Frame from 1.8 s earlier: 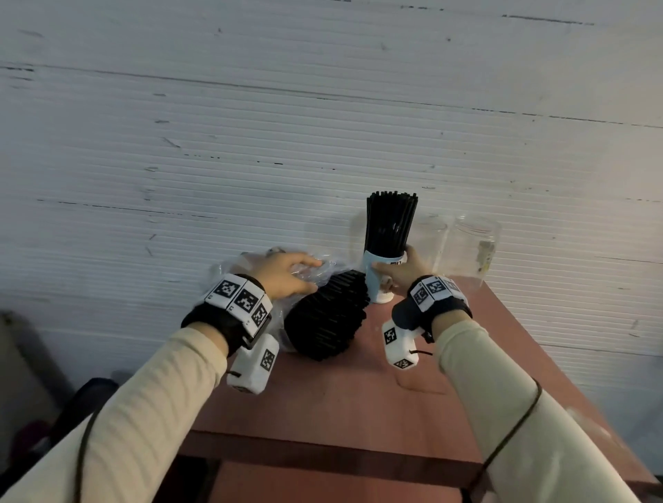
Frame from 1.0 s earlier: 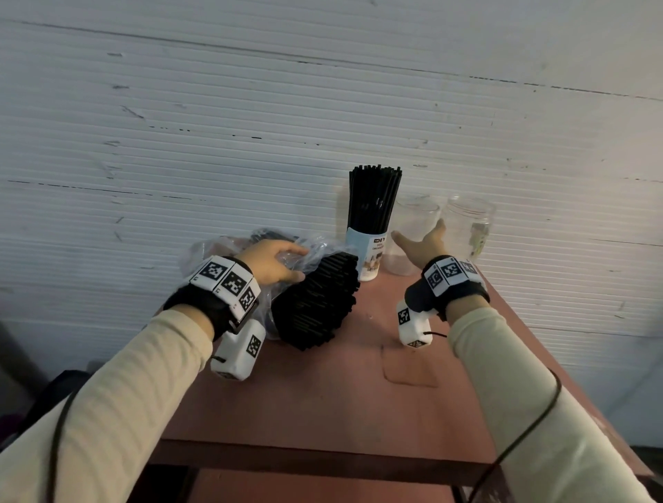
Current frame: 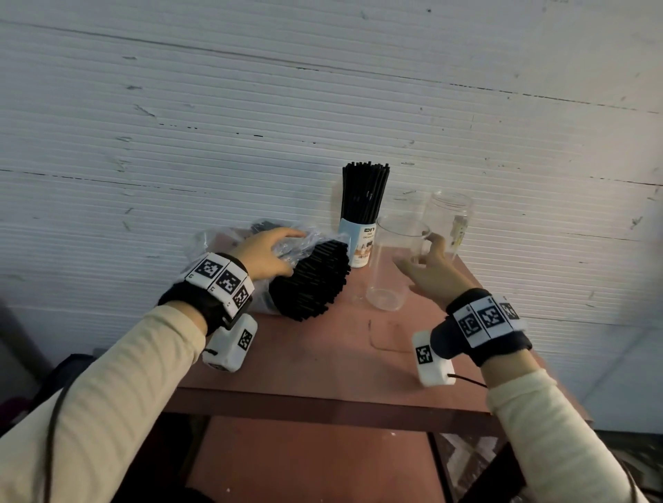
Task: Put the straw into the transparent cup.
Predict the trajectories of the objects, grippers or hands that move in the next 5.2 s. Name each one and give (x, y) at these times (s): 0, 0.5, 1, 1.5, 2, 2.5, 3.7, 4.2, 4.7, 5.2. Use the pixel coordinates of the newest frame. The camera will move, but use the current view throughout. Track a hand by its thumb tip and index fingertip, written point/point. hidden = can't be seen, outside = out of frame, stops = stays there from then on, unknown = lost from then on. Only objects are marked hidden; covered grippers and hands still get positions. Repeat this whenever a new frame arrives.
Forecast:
plastic bag of black straws: (289, 270) (280, 272) (265, 259) (263, 262) (275, 265) (272, 256) stops
bundle of black straws: hidden hidden hidden (279, 249) (307, 245) (338, 255) (372, 225) (377, 273) (401, 261) (489, 150)
left hand: (292, 273)/(305, 234) (254, 271)/(279, 247) (241, 235)/(271, 219) (247, 238)/(262, 221) (290, 246)/(292, 212) (338, 265)/(334, 263) (409, 214)/(389, 242) (400, 296)/(393, 299) (420, 288)/(403, 305) (424, 248)/(387, 190)
right hand: (390, 253)/(416, 232) (375, 228)/(403, 189) (268, 258)/(274, 250) (292, 252)/(283, 243) (330, 253)/(321, 245) (345, 264)/(334, 249) (389, 123)/(378, 97) (358, 221)/(355, 213) (375, 263)/(387, 209) (453, 138)/(461, 143)

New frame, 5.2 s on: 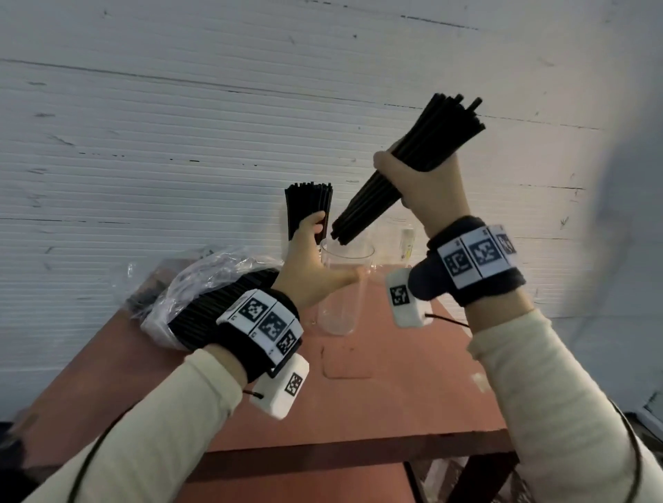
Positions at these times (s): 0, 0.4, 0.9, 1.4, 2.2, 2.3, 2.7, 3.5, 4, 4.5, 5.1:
plastic bag of black straws: (205, 297) (205, 297) (205, 297) (194, 309) (189, 306) (191, 305) (208, 295) stops
bundle of black straws: (404, 171) (343, 264) (334, 264) stops
bundle of black straws: hidden hidden hidden hidden (236, 292) (244, 290) (268, 292) (308, 300) (311, 300) (341, 303) (395, 185)
left hand: (366, 268)/(326, 211) (353, 280)/(325, 239) (305, 263)/(294, 225) (185, 300)/(208, 275) (179, 283)/(200, 263) (181, 287)/(200, 263) (269, 322)/(278, 272) (346, 297)/(336, 298) (350, 314)/(331, 335) (375, 340)/(363, 333) (365, 278)/(329, 233)
right hand: (378, 158)/(387, 162) (324, 250)/(343, 253) (308, 200)/(315, 191) (210, 303)/(233, 305) (240, 304)/(216, 299) (254, 303)/(229, 299) (288, 310)/(259, 307) (296, 227)/(280, 224) (294, 265)/(299, 215) (322, 292)/(323, 289) (383, 163)/(392, 165)

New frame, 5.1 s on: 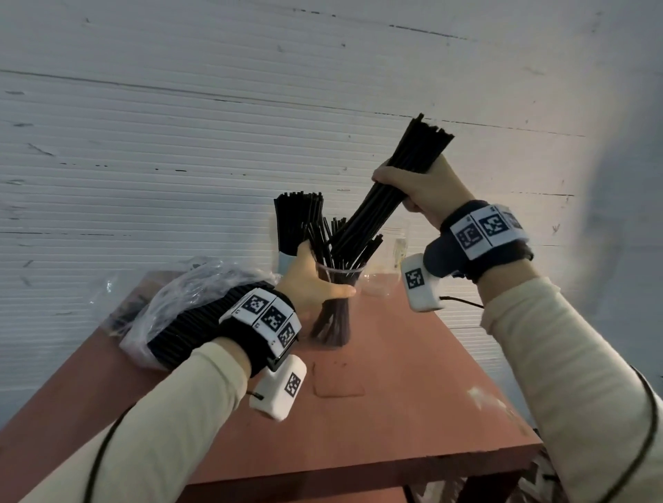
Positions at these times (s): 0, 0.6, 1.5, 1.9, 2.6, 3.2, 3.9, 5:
plastic bag of black straws: (192, 311) (192, 311) (192, 311) (184, 321) (171, 320) (184, 315) stops
bundle of black straws: (385, 195) (338, 268) (330, 276) (330, 276) (330, 276) (330, 276) hidden hidden
bundle of black straws: hidden hidden hidden hidden (212, 317) (257, 309) (316, 291) (373, 229)
left hand: (356, 291)/(319, 243) (349, 289)/(327, 247) (263, 272)/(263, 239) (172, 315)/(188, 288) (163, 302)/(187, 271) (251, 343)/(262, 289) (350, 310)/(341, 312) (371, 302)/(325, 255)
right hand: (373, 172)/(382, 175) (320, 234)/(335, 221) (283, 249)/(271, 253) (193, 321)/(212, 334) (204, 326)/(186, 321) (270, 325)/(242, 320) (307, 226)/(295, 212) (364, 204)/(369, 206)

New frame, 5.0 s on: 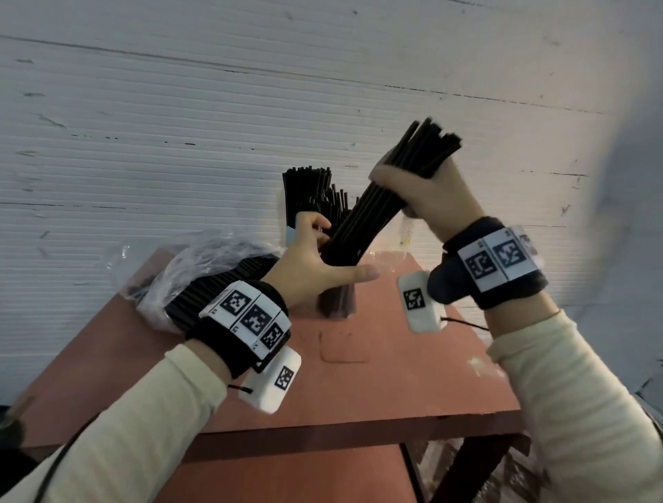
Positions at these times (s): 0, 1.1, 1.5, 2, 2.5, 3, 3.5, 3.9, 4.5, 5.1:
bundle of black straws: (381, 201) (353, 223) (345, 245) (342, 251) (345, 240) (345, 240) (345, 240) (345, 240) (345, 240) hidden
bundle of black straws: hidden hidden hidden hidden hidden hidden (209, 298) (221, 285) (267, 278) (315, 239)
left hand: (378, 271)/(334, 226) (359, 256)/(337, 220) (359, 256)/(340, 223) (365, 256)/(336, 219) (235, 228)/(248, 205) (173, 291)/(202, 265) (172, 274)/(198, 249) (170, 280)/(200, 252) (264, 310)/(274, 266) (347, 245)/(341, 248)
right hand: (374, 174)/(379, 176) (332, 205)/(343, 205) (337, 185)/(344, 143) (334, 200)/(324, 190) (257, 239)/(261, 240) (212, 299)/(216, 300) (201, 314)/(181, 290) (220, 293)/(192, 280) (275, 290)/(245, 277) (317, 179)/(309, 124)

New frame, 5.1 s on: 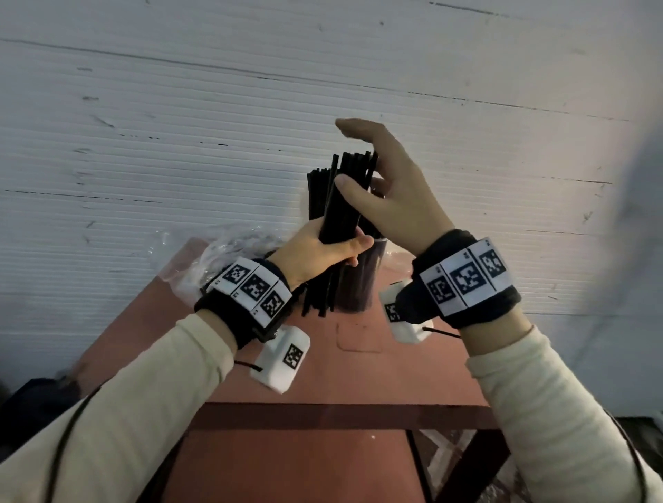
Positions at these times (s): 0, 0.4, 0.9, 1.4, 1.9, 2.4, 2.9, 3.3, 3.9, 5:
bundle of black straws: (338, 234) (342, 272) (350, 265) (378, 249) (413, 168) (382, 205) (364, 232) (361, 239) stops
left hand: (368, 240)/(361, 243) (368, 296)/(363, 284) (377, 282)/(369, 292) (397, 291)/(389, 266) (381, 252)/(349, 207) (377, 252)/(356, 216) (379, 253)/(356, 217) (379, 252)/(351, 218) (368, 253)/(337, 209) (215, 252)/(235, 234)
right hand: (344, 178)/(339, 129) (319, 232)/(316, 203) (348, 221)/(377, 165) (360, 228)/(367, 230) (408, 137)/(413, 142) (356, 189)/(371, 195) (370, 184)/(362, 172) (361, 195)/(351, 172) (355, 197)/(357, 165) (233, 278)/(241, 269)

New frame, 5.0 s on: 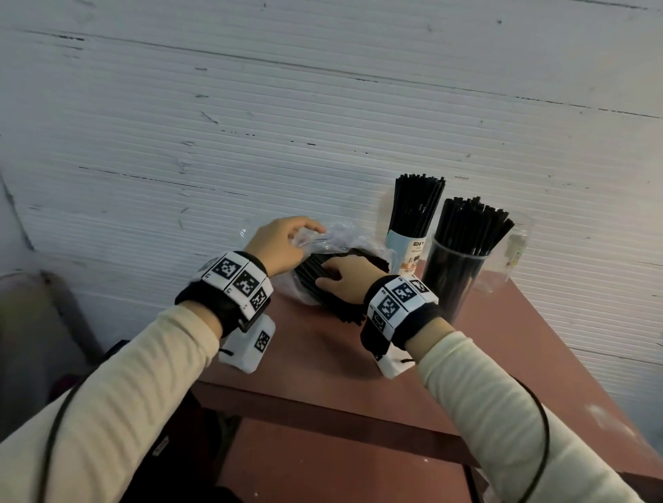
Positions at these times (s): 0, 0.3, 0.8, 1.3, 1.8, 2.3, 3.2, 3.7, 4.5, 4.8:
bundle of black straws: hidden (316, 283) (340, 279) (390, 285) (425, 246) (429, 287) (457, 293) (543, 198) (516, 173) (509, 169)
left hand: (305, 251)/(325, 235) (305, 253)/(321, 231) (302, 261)/(322, 237) (387, 310)/(395, 278) (454, 262)/(435, 270) (463, 291)/(452, 285) (482, 339)/(475, 351) (498, 280)/(444, 214) (466, 276)/(451, 233) (490, 261)/(476, 236)
right hand: (317, 278)/(322, 270) (316, 295)/(302, 273) (345, 291)/(323, 280) (398, 305)/(372, 290) (477, 188)/(484, 129) (433, 221)/(421, 200) (431, 297)/(432, 268) (527, 173)/(535, 186) (501, 147)/(509, 157) (496, 147)/(502, 157)

